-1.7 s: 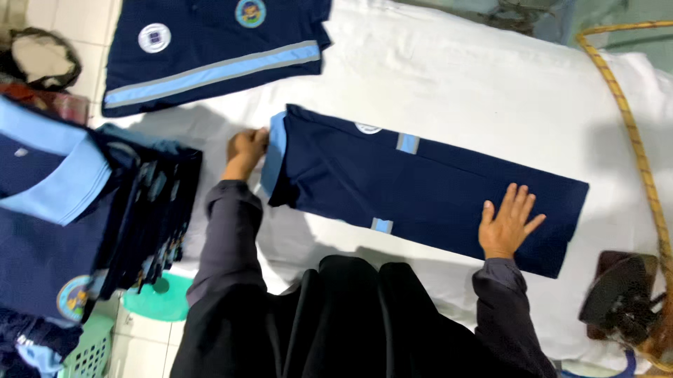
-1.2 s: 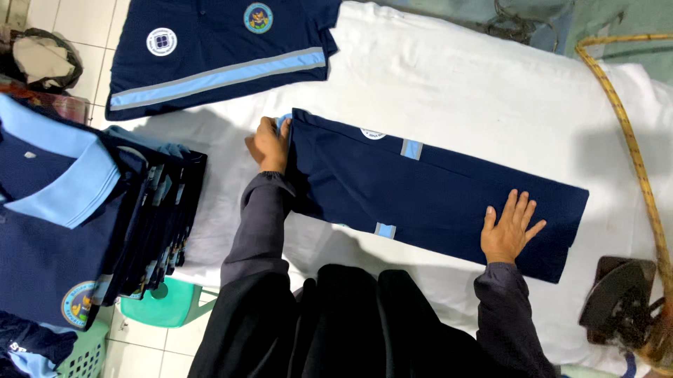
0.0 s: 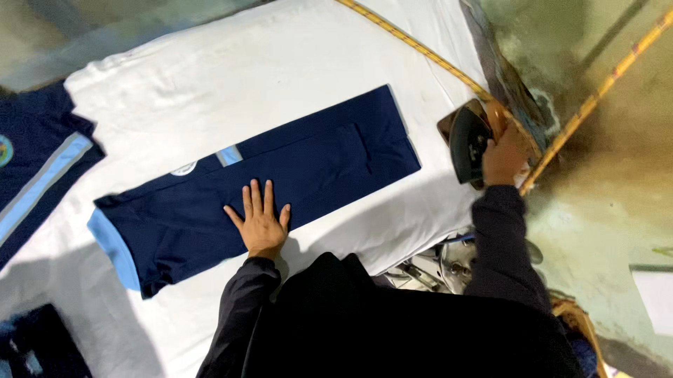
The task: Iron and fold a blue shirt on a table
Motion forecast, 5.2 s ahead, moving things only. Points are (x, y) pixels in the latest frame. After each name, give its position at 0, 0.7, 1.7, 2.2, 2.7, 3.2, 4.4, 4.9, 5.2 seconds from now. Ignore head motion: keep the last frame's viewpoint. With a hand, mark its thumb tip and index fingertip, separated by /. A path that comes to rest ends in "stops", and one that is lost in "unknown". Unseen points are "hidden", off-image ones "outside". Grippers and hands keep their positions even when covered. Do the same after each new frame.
navy polo shirt with light blue collar: (263, 189) (256, 193) (262, 186) (258, 189) (260, 190) (267, 190) (231, 203) stops
steam iron with wooden handle: (480, 142) (333, 161) (399, 112) (423, 182) (470, 144) (477, 140) stops
left hand: (288, 205)/(269, 181) (279, 203)/(258, 181) (274, 197)/(240, 179) (279, 200)/(251, 178) (360, 199)/(348, 164) (358, 198)/(353, 164) (287, 175)/(281, 165) (311, 183)/(291, 159) (308, 183)/(290, 161)
right hand: (488, 140)/(513, 121) (343, 163)/(347, 131) (410, 104)/(409, 98) (436, 179)/(441, 169) (476, 132)/(506, 108) (390, 137)/(407, 130) (298, 151)/(296, 124) (324, 147)/(324, 129) (351, 193)/(362, 189)

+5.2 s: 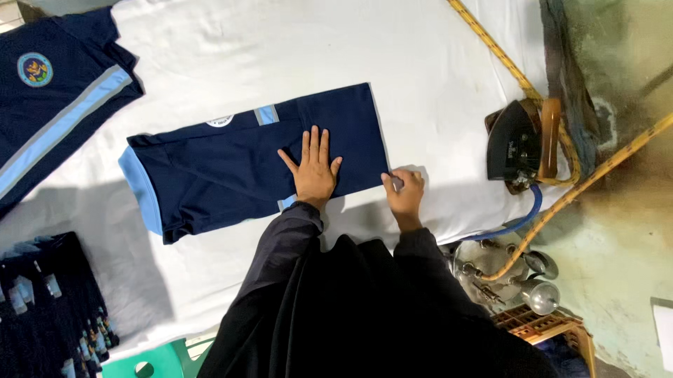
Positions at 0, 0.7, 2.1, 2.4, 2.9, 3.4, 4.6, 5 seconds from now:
navy polo shirt with light blue collar: (258, 163) (232, 166) (195, 186) (204, 184) (159, 202) (343, 149) (330, 142) (326, 144)
left hand: (340, 157)/(326, 131) (271, 167)/(285, 164) (148, 232)/(160, 239) (179, 223)/(177, 232) (106, 257)/(35, 227) (299, 93)/(310, 83) (310, 166)/(301, 164) (303, 163)/(296, 169)
right hand: (380, 175)/(391, 173) (300, 161)/(299, 134) (164, 148)/(156, 133) (164, 153)/(158, 135) (228, 172)/(206, 141) (359, 206)/(369, 197) (325, 159)/(318, 153) (318, 167)/(308, 158)

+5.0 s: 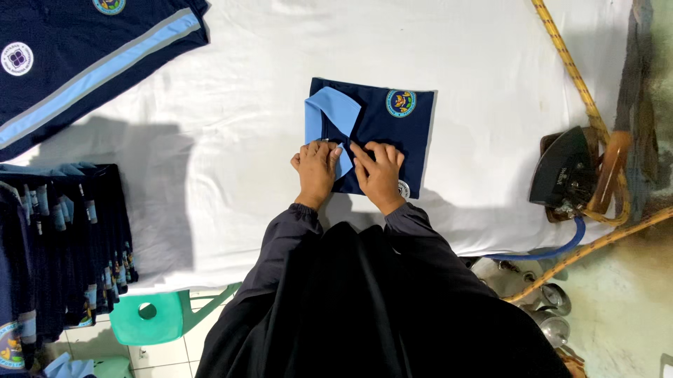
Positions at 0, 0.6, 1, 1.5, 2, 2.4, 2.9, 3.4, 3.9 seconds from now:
left hand: (343, 149)/(333, 153) (343, 157)/(347, 138) (300, 134)/(300, 108) (319, 84)/(312, 86) (323, 80)/(312, 86) (325, 78)/(314, 84) (290, 102)/(288, 107) (319, 192)/(312, 188) (312, 191)/(303, 192)
right hand: (358, 156)/(350, 145) (351, 153)/(345, 133) (329, 155)/(329, 127) (330, 158)/(334, 128) (393, 118)/(407, 92) (355, 121)/(354, 96) (315, 137)/(320, 104) (311, 137)/(317, 103) (335, 128)/(334, 107)

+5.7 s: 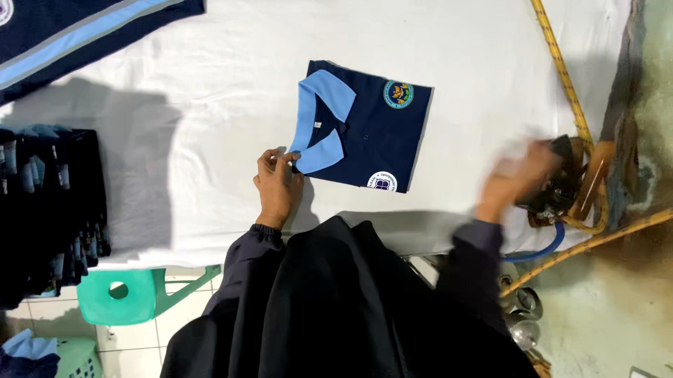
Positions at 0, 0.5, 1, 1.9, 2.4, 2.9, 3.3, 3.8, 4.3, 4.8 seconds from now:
navy polo shirt with light blue collar: (361, 127) (359, 126) (359, 127) (356, 140) (355, 137) (353, 128) (355, 127) (360, 121) (364, 120) (377, 127)
steam iron with wooden handle: (568, 178) (560, 178) (547, 174) (351, 102) (324, 84) (346, 113) (348, 120) (339, 171) (377, 147) (419, 114)
left hand: (300, 178)/(295, 156) (345, 127)/(327, 130) (333, 133)/(335, 124) (331, 134)/(319, 131) (307, 173)/(287, 158) (306, 171)/(285, 155) (304, 171)/(283, 154) (280, 168)/(258, 145) (330, 123)/(325, 96) (345, 117)/(334, 89)
right hand: (506, 155)/(524, 142) (573, 179)/(603, 170) (555, 175)/(602, 158) (363, 91)/(359, 72) (333, 65)/(330, 53) (360, 98)/(357, 93) (364, 114)/(359, 104) (347, 188)/(339, 167) (387, 156)/(386, 140) (435, 109)/(436, 103)

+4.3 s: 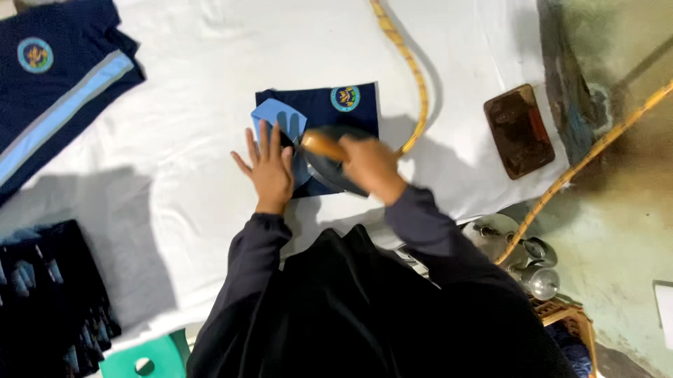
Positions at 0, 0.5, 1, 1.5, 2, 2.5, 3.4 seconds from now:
navy polo shirt with light blue collar: (316, 136) (328, 140) (333, 135) (328, 133) (311, 138) (311, 138) (309, 161)
steam iron with wooden handle: (339, 156) (368, 114) (397, 184) (396, 175) (302, 114) (376, 108) (515, 147)
left hand: (287, 149)/(275, 125) (300, 139)/(282, 117) (259, 100)/(260, 91) (269, 99)/(261, 98) (240, 99)/(231, 89) (231, 212)/(232, 207) (278, 195)/(267, 197)
right hand: (348, 162)/(343, 148) (378, 107)/(379, 101) (406, 188)/(410, 178) (405, 175)/(409, 168) (309, 107)/(305, 99) (388, 114)/(387, 71) (366, 93)/(357, 72)

